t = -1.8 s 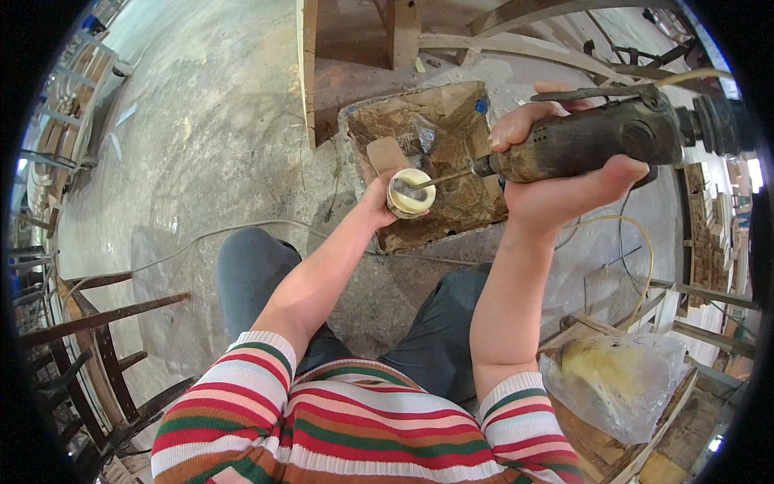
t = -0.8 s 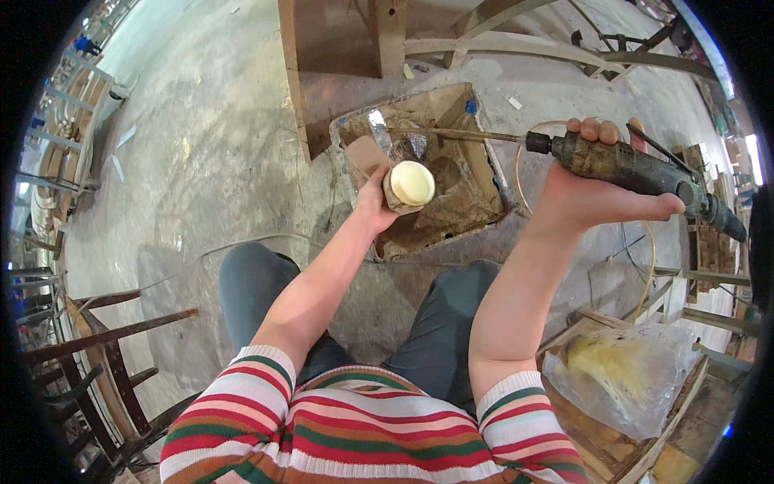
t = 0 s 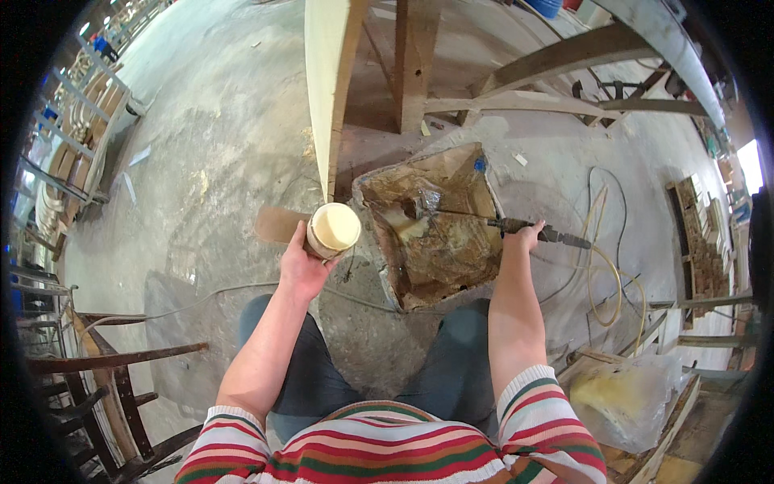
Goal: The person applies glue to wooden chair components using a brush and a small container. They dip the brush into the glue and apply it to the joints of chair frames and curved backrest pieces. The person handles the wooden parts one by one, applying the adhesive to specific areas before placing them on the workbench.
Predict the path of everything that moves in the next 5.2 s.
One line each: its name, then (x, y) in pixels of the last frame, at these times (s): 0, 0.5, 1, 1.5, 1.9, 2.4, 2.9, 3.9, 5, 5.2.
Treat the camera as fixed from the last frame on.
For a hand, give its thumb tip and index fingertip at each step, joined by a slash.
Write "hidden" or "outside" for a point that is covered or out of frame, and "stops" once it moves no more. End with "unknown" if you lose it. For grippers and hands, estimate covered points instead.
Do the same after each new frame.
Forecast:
pneumatic mixer drill with paddle shaft: (518, 226) (514, 204) (514, 204) (514, 204) hidden hidden hidden hidden hidden hidden
small glue cup with flat brown tab: (333, 230) (352, 285) (260, 458) outside hidden hidden hidden hidden hidden hidden
left hand: (301, 225)/(322, 218) (319, 257)/(338, 260) (220, 424)/(251, 424) unknown
right hand: (544, 217)/(533, 225) (508, 267)/(500, 280) unknown

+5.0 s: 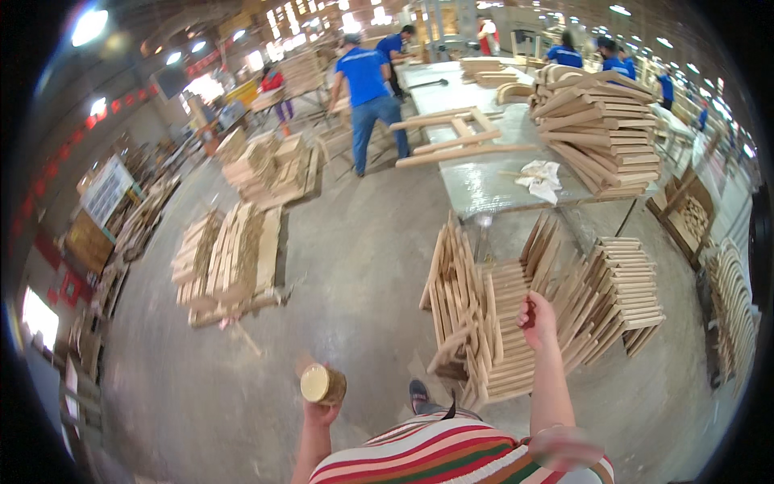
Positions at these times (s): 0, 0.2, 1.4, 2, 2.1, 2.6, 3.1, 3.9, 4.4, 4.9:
small glue cup with flat brown tab: (322, 385) (303, 344) (357, 154) (414, 129) (407, 126) (388, 126) stops
thin wooden glue applicator stick: (513, 173) (513, 173) (518, 177) (422, 80) (408, 77) (381, 94) (378, 90) (376, 89) (377, 89) (381, 93)
left hand: (305, 376)/(322, 366) (292, 337)/(305, 329) (357, 147)/(367, 149) (416, 123)/(425, 129) (413, 121)/(421, 128) (394, 123)/(398, 127) stops
right hand: (533, 292)/(528, 300) (489, 233)/(483, 239) (532, 187)/(534, 188) (429, 89)/(429, 89) (414, 92)/(414, 93) (385, 104)/(387, 105) stops

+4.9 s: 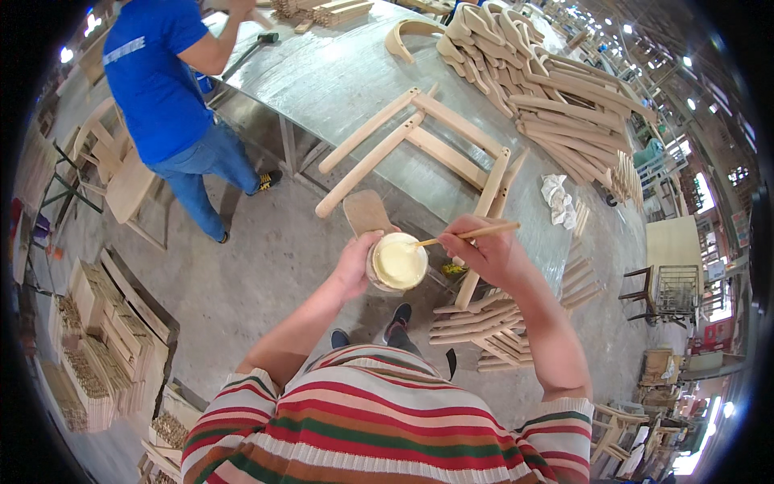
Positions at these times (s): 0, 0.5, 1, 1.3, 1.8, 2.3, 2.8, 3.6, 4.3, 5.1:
small glue cup with flat brown tab: (397, 263) (399, 290) (371, 252) (373, 243) (405, 266) (493, 240) (541, 232) (553, 243) stops
thin wooden glue applicator stick: (466, 235) (432, 248) (434, 237) (419, 249) (442, 221) (563, 225) (596, 252) (570, 268) (563, 214) (591, 234)
white rag: (554, 192) (554, 192) (554, 192) (554, 192) (554, 192) (554, 192) (554, 192) (556, 188) (561, 177) (580, 187)
left hand: (379, 233)/(396, 233) (393, 252)/(405, 256) (350, 230)/(364, 228) (350, 225)/(361, 224) (393, 234)/(404, 235) (492, 215)/(499, 223) (548, 215)/(544, 226) (551, 206)/(548, 196) (562, 163)/(569, 169) (577, 167)/(586, 172)
right hand: (445, 241)/(450, 241) (411, 267)/(414, 259) (414, 244)/(425, 244) (397, 257)/(408, 258) (428, 237)/(433, 233) (560, 232)/(559, 229) (599, 259)/(602, 259) (580, 287)/(577, 279) (564, 209)/(563, 205) (587, 244)/(584, 243)

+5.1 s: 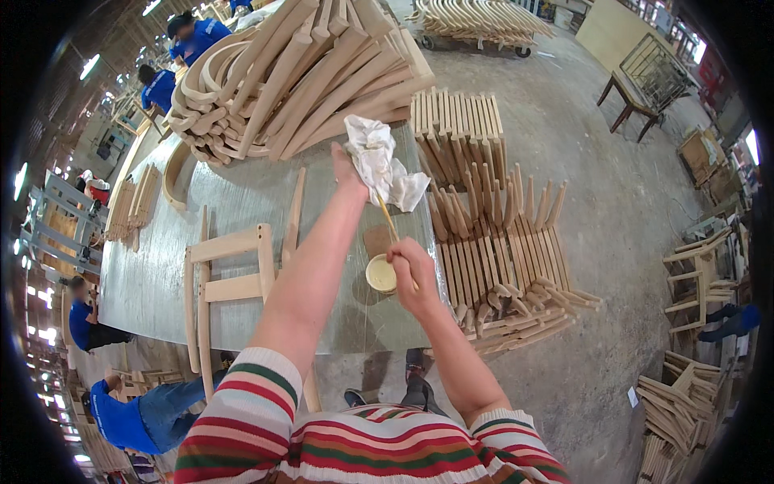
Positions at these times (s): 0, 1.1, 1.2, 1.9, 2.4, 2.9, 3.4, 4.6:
thin wooden glue applicator stick: (395, 236) (410, 356) (397, 353) hidden hidden hidden hidden hidden
white rag: (369, 151) (365, 181) stops
stacked pair of wooden chair leg frames: (236, 286) (241, 288) (242, 288) (235, 282) (177, 313) (138, 292) stops
left hand: (336, 141)/(362, 124) (199, 261)/(201, 263) (191, 279)/(191, 279) (200, 355)/(199, 360) (165, 382)/(166, 387) (123, 336)/(120, 337) (154, 315)/(150, 308) (197, 79)/(186, 90)
right hand: (398, 260)/(393, 261) (384, 334)/(393, 339) (367, 339)/(377, 342) (309, 380)/(313, 350) (226, 374)/(228, 344) (159, 339)/(161, 326) (195, 355)/(206, 351) (299, 365)/(317, 363)

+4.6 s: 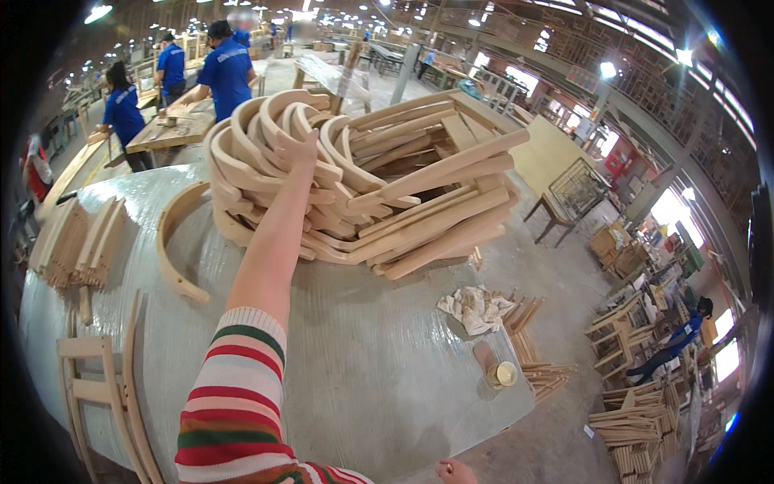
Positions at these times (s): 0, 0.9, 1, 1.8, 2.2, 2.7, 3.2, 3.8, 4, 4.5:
thin wooden glue applicator stick: hidden hidden hidden (483, 415) (470, 411) hidden hidden (463, 386) stops
curved wooden backrest piece: (288, 139) (339, 210) (388, 251) (398, 373) (409, 376) (421, 369) (393, 395) (391, 407) stops
curved wooden backrest piece: (227, 163) (227, 163) (227, 163) (235, 152) (243, 109) (386, 237) (399, 310) (388, 383) stops
curved wooden backrest piece: hidden hidden hidden (301, 137) (301, 137) (301, 137) (301, 137) (305, 138) (307, 135) (324, 122)
left hand: (317, 132)/(278, 133) (315, 338)/(315, 318) (341, 381)/(345, 366) (255, 132)/(232, 125) (241, 129)/(233, 122) (341, 308)/(333, 270) (318, 400)/(315, 396) (335, 150)/(303, 137) (325, 147)/(299, 135) (340, 129)/(330, 107)
right hand: (438, 468)/(444, 462) (386, 311)/(401, 291) (377, 293)/(393, 281) (439, 404)/(451, 402) (423, 398)/(438, 395) (393, 259)/(404, 249) (457, 347)/(468, 335) (425, 397)/(429, 384) stops

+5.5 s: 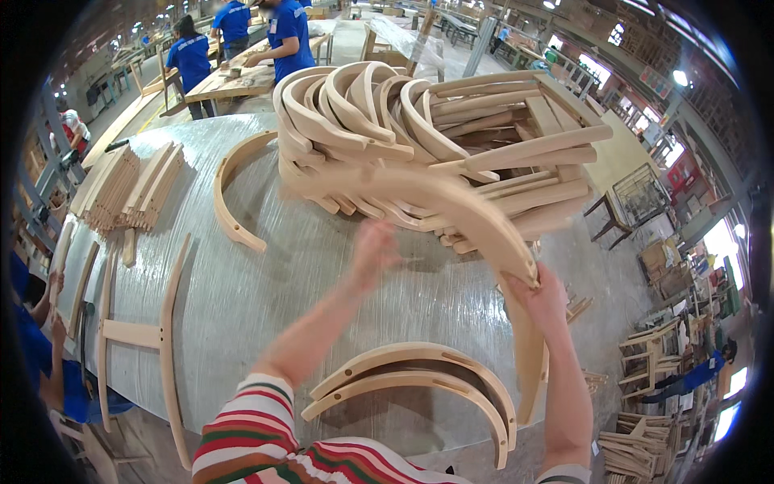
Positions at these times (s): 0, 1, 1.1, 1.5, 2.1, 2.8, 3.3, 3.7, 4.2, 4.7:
small glue cup with flat brown tab: (543, 366) (543, 366) (543, 366) (543, 366) (543, 366) (543, 366) (543, 366) (543, 366) (550, 381) (534, 388)
thin wooden glue applicator stick: hidden hidden hidden (462, 307) hidden hidden (603, 440) (608, 440) (612, 421) (606, 420)
curved wooden backrest piece: (457, 206) (423, 332) (425, 332) (436, 325) (445, 323) (466, 360) stops
curved wooden backrest piece: (290, 109) (286, 78) (283, 70) (303, 141) (492, 217) (478, 340) stops
left hand: (377, 237)/(381, 224) (304, 96)/(272, 85) (297, 99)/(263, 92) (280, 219)/(299, 201) (439, 322)/(425, 308) (407, 370)/(411, 362) (518, 330)/(516, 326) (519, 343)/(507, 315) (536, 348)/(529, 339) (503, 357)/(514, 361)
right hand: (506, 275)/(519, 265) (469, 349)/(470, 335) (462, 349)/(469, 335) (446, 311)/(451, 303) (530, 297)/(537, 288) (550, 366)/(548, 360) (615, 462)/(606, 451) (614, 451)/(609, 445) (620, 425)/(616, 425) (611, 422)/(608, 420)

